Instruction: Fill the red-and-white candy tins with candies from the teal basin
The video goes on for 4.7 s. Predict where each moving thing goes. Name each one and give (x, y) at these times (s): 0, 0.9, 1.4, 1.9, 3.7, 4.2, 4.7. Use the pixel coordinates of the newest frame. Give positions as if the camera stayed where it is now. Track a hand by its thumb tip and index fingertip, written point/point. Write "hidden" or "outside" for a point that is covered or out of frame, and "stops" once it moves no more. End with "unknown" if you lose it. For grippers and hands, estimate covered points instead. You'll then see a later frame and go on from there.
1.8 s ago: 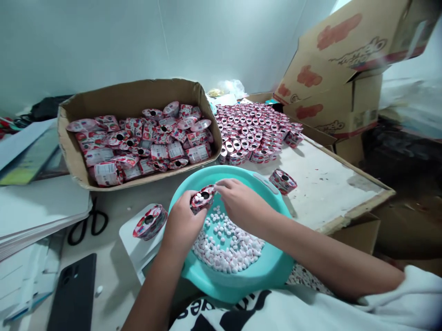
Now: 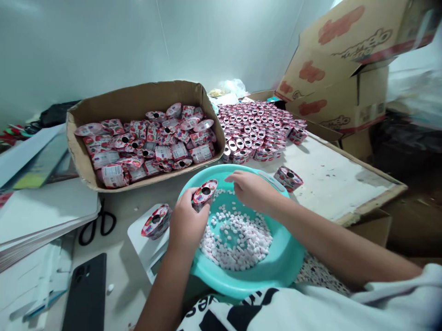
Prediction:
red-and-white candy tin: (204, 194) (208, 196) (214, 205) (209, 201) (211, 210) (205, 206) (207, 203)
left hand: (208, 200)/(203, 191) (210, 203)/(207, 195) (216, 210)/(214, 207) (211, 206)/(208, 200) (210, 218)/(210, 209) (204, 212)/(205, 201) (205, 210)/(206, 191)
right hand: (235, 185)/(222, 181) (244, 268)/(229, 265) (227, 200)/(228, 200) (230, 200)/(216, 184) (224, 209)/(219, 204) (227, 196)/(223, 189) unknown

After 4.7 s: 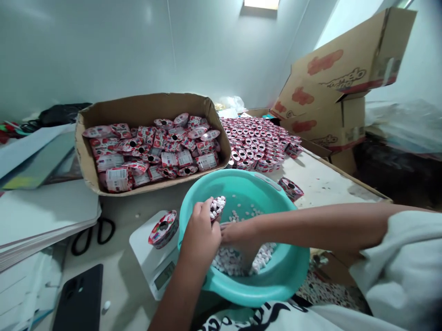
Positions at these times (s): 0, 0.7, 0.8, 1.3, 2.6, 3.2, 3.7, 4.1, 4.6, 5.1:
red-and-white candy tin: (216, 210) (220, 211) (221, 212) (220, 210) (218, 207) (220, 204) (133, 232) (48, 318) (95, 289) (137, 246)
red-and-white candy tin: (163, 229) (163, 229) (163, 229) (163, 229) (163, 229) (163, 229) (163, 229) (154, 238) (147, 217) (224, 192)
left hand: (214, 217)/(214, 197) (217, 219)/(220, 212) (221, 218)/(221, 211) (220, 218)/(217, 214) (218, 210)/(218, 197) (217, 212)/(216, 198) (142, 234)/(118, 222) (64, 313)/(23, 312) (103, 294)/(79, 284) (146, 247)/(131, 234)

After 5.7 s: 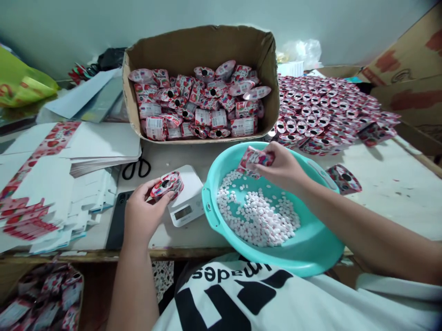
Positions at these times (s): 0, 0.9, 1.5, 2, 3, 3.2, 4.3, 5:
red-and-white candy tin: (165, 188) (175, 179) (176, 179) (177, 178) (226, 171) (231, 170) (237, 198) (246, 176)
red-and-white candy tin: (256, 162) (276, 148) (273, 148) (273, 149) (277, 145) (280, 144) (278, 142) (276, 141)
left hand: (171, 192)/(161, 180) (181, 186)/(170, 168) (159, 190)/(151, 167) (169, 191)/(161, 168) (221, 175)/(228, 172) (224, 175)/(232, 173) (228, 197)/(239, 198) (233, 180)/(245, 166)
right hand: (247, 167)/(264, 159) (264, 152)/(276, 142) (259, 152)/(269, 138) (260, 154)/(268, 139) (267, 148)/(272, 136) (267, 148)/(275, 135) (269, 146)/(274, 133) (270, 146)/(274, 133)

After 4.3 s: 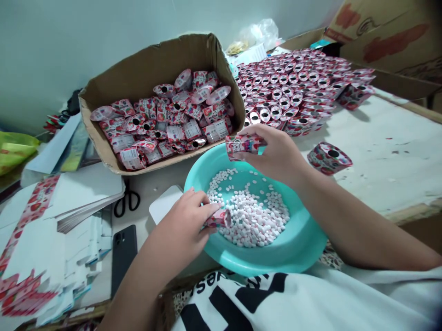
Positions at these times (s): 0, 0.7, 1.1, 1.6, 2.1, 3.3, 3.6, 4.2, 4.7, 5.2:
red-and-white candy tin: (218, 218) (220, 192) (212, 195) (212, 203) (161, 196) (154, 204) stops
red-and-white candy tin: (244, 146) (242, 145) (242, 146) (241, 147) (241, 151) (232, 165) stops
left hand: (207, 219)/(220, 216) (208, 200)/(217, 181) (203, 201)/(212, 187) (201, 205)/(211, 199) (165, 203)/(158, 191) (145, 214)/(138, 201) (152, 214)/(141, 200) (190, 214)/(192, 202) unknown
right hand: (235, 153)/(236, 139) (235, 153)/(237, 139) (237, 154)/(236, 141) (235, 155)/(234, 141) (234, 159)/(234, 144) (226, 173)/(228, 159) (225, 175)/(228, 161) (224, 174)/(223, 160) stops

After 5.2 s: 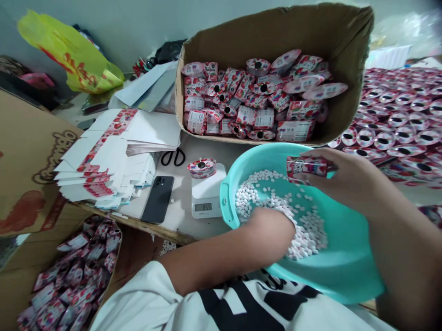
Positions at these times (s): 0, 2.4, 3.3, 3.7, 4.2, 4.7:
red-and-white candy tin: (307, 169) (303, 168) (305, 168) (304, 168) (302, 170) (298, 185)
right hand: (295, 174)/(299, 160) (292, 172)/(295, 158) (291, 172)/(296, 158) (292, 171)/(295, 159) (291, 174)/(295, 160) (289, 182)/(288, 170)

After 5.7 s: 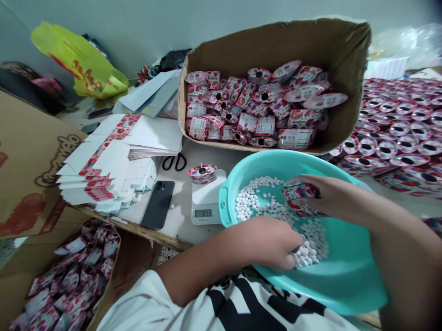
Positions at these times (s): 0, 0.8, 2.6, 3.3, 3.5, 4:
left hand: (290, 256)/(285, 254) (287, 256)/(283, 255) (230, 177)/(238, 173) (199, 169)/(205, 167) (197, 167)/(198, 159) (177, 168)/(174, 165)

